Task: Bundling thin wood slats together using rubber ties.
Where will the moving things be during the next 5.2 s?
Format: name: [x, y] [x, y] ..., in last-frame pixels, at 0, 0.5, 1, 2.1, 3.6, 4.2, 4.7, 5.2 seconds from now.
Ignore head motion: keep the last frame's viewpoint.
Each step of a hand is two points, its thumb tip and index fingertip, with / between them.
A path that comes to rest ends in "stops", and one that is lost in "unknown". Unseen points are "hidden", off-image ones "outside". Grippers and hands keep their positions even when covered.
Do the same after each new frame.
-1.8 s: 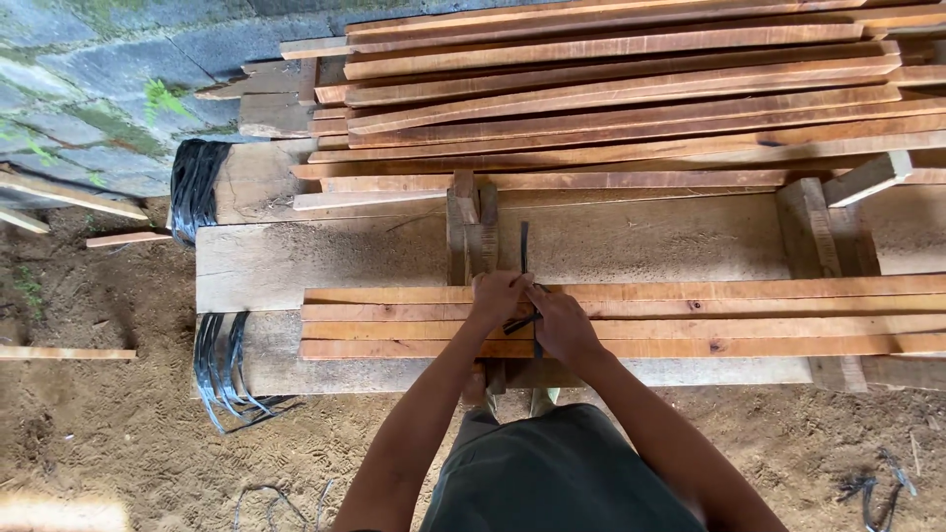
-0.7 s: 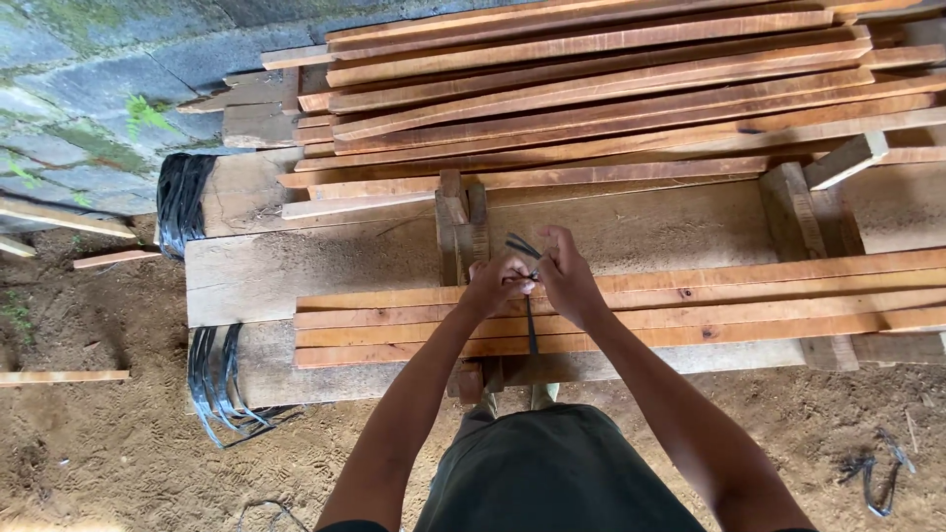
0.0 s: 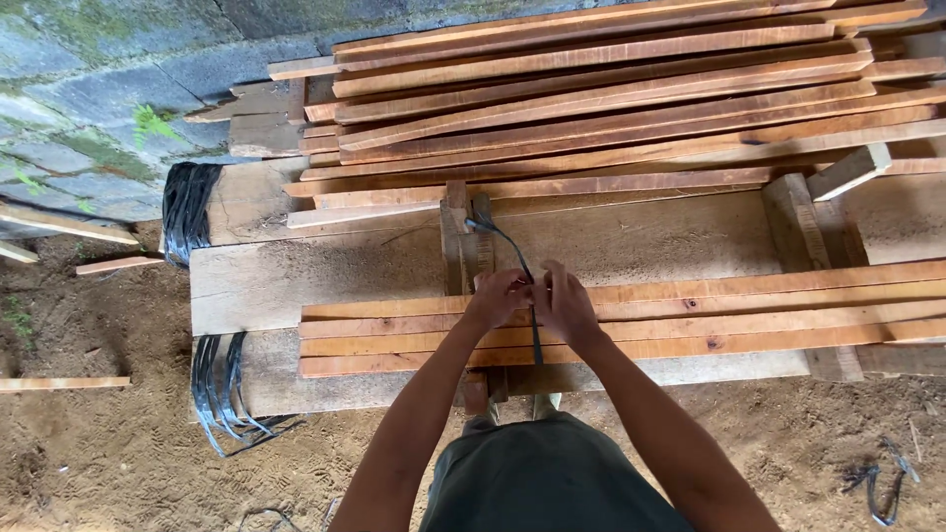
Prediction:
left hand: [534, 285]/[527, 287] [533, 289]/[526, 286] [525, 292]/[510, 283] [524, 291]/[511, 292] [528, 292]/[519, 286] [525, 299]/[514, 294] [525, 285]/[524, 288] [532, 299]/[520, 312]
right hand: [536, 281]/[541, 262] [534, 291]/[527, 281] [538, 292]/[530, 282] [534, 300]/[531, 292] [529, 285]/[536, 285] [528, 281]/[537, 276] [532, 266]/[534, 261] [529, 264]/[534, 260]

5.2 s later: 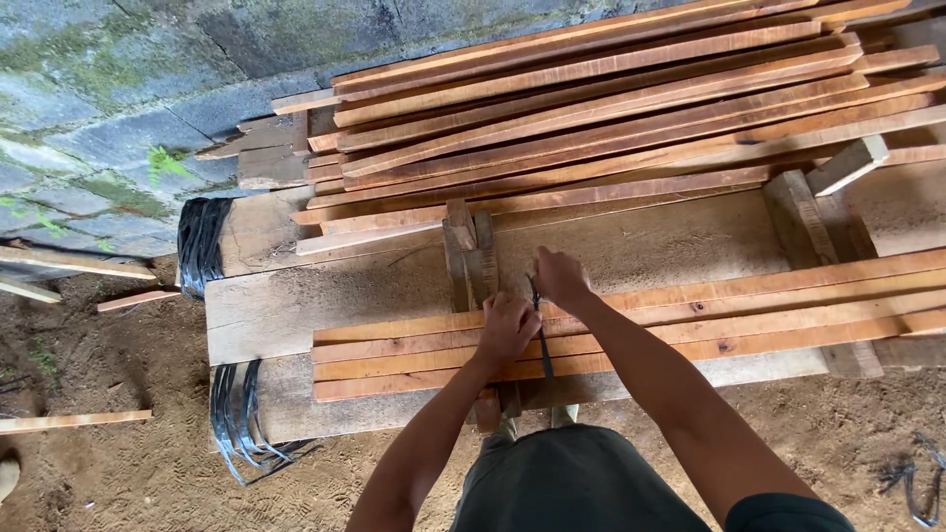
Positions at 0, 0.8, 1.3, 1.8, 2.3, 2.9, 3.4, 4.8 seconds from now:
bundle of thin wood slats: [674, 322] [674, 322] [684, 326] [678, 314] [698, 323] [680, 331] [701, 316] [701, 316]
black rubber tie: [537, 304] [537, 304] [555, 313] stops
left hand: [540, 310]/[528, 324] [528, 315]/[526, 322] [442, 312]/[437, 327] [437, 312]/[435, 324] [416, 348]/[414, 323] [324, 378]/[323, 348] [322, 380]/[323, 355] [240, 386]/[246, 383]
right hand: [535, 275]/[540, 271] [543, 269]/[550, 260] [573, 302]/[588, 310] [570, 292]/[584, 308] [506, 304]/[550, 291] [342, 370]/[374, 324] [336, 383]/[352, 333] [331, 387]/[354, 336]

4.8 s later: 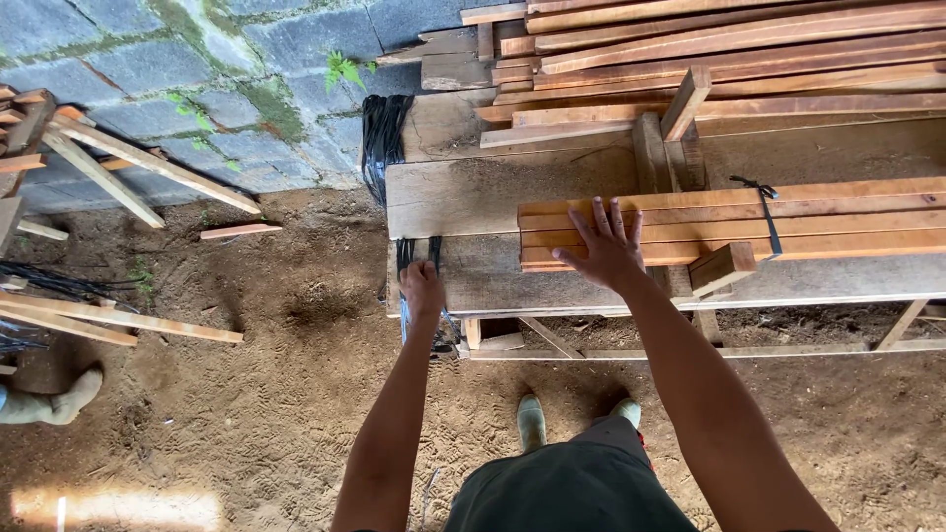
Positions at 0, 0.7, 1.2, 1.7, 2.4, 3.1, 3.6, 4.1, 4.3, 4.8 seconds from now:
black rubber tie: [430, 281] [567, 233] [773, 252] [870, 224] [909, 154] outside outside outside outside outside
left hand: [431, 266]/[430, 267] [571, 232]/[573, 233] [720, 216]/[726, 209] [686, 188]/[686, 183] [818, 148]/[807, 146] outside outside outside outside outside
right hand: [553, 253]/[571, 212] [594, 263]/[586, 234] [779, 271]/[785, 281] outside outside outside outside outside outside outside

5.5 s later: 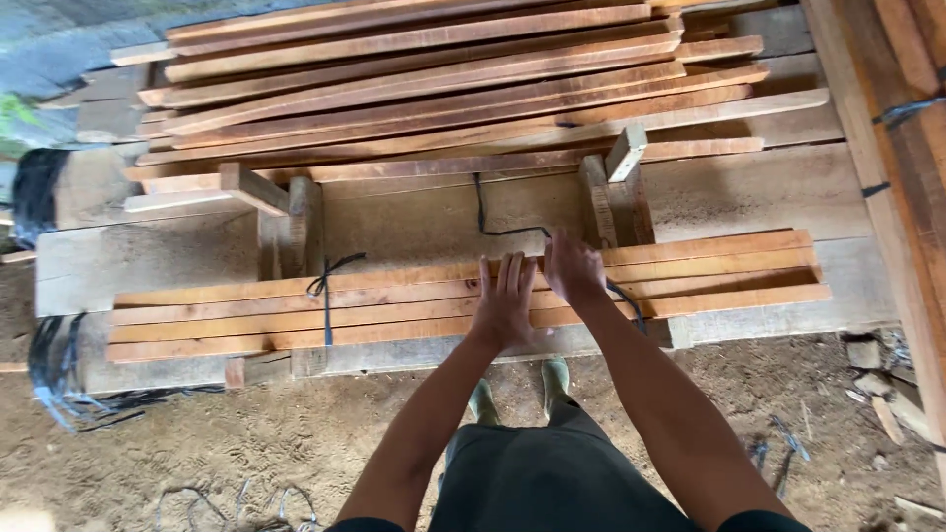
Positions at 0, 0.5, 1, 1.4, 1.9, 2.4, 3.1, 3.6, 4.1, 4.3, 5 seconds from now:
black rubber tie: [550, 236] [546, 241] [565, 230] [575, 242] [556, 254] [564, 252] [593, 357] [597, 344] [597, 264] [581, 269] [569, 252]
left hand: [548, 333]/[527, 264] [544, 332]/[531, 264] [540, 340]/[549, 322] [539, 347]/[548, 334] [581, 329]/[574, 315] [576, 340]/[576, 323] [570, 385]/[596, 372] [582, 373]/[592, 362] [598, 300]/[588, 306] [579, 270]/[573, 275] [568, 226]/[553, 226]
right hand: [547, 245]/[555, 250] [542, 247]/[552, 251] [571, 231]/[565, 230] [572, 245]/[570, 240] [563, 249]/[565, 254] [574, 250]/[577, 259] [613, 316]/[604, 309] [615, 291]/[606, 279] [593, 202]/[592, 197] [584, 211]/[585, 203] [585, 215]/[588, 208]

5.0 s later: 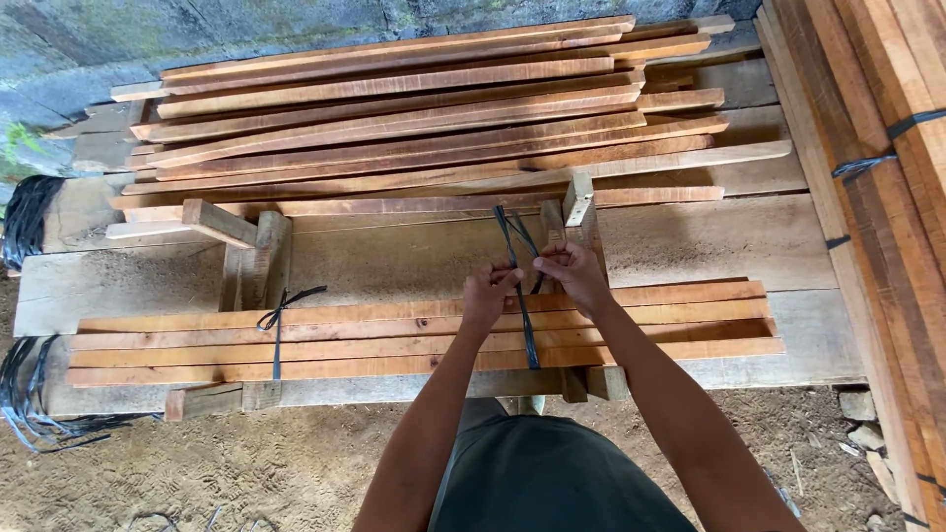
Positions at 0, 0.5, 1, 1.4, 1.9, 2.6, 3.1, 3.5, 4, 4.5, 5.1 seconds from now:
left hand: [521, 270]/[511, 267] [518, 273]/[514, 273] [525, 278]/[520, 275] [530, 285]/[519, 279] [528, 279]/[520, 280] [531, 281]/[525, 279] [531, 290]/[530, 290] [530, 287]/[529, 288] [531, 281]/[530, 275] [530, 266]/[527, 279] [519, 266]/[522, 276]
right hand: [537, 260]/[542, 253] [528, 267]/[534, 263] [524, 278]/[525, 274] [529, 267]/[531, 263] [523, 280]/[525, 270] [530, 270]/[530, 265] [542, 276]/[538, 269] [549, 286]/[539, 280] [549, 280]/[537, 276] [544, 288]/[541, 281] [542, 280]/[540, 271]

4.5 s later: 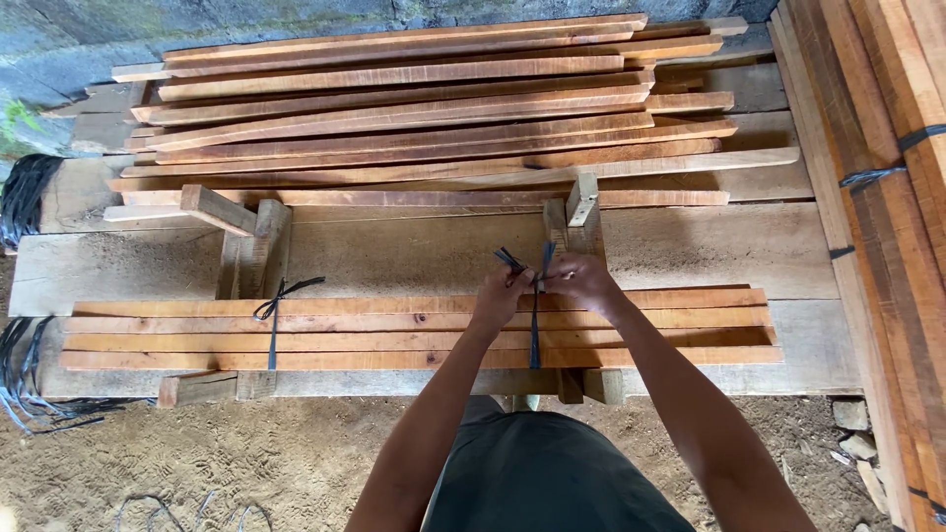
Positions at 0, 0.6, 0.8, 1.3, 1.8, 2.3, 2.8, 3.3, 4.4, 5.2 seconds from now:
black rubber tie: [535, 288] [532, 284] [537, 285] [538, 282] [538, 283] [536, 284] [536, 285] [535, 295] [535, 297] [527, 318]
left hand: [533, 264]/[529, 277] [522, 264]/[524, 274] [534, 273]/[532, 274] [540, 269]/[540, 275] [536, 271]/[536, 274] [535, 271]/[535, 276] [533, 272]/[532, 273] [526, 290]/[517, 303] [519, 282]/[529, 300] [513, 306]/[524, 326]
right hand: [546, 287]/[544, 279] [545, 279]/[543, 270] [545, 273]/[546, 270] [540, 266]/[545, 266] [539, 269]/[543, 266] [541, 268]/[545, 268] [542, 274]/[544, 268] [539, 266]/[558, 275] [528, 233]/[535, 252] [491, 259]/[503, 272]

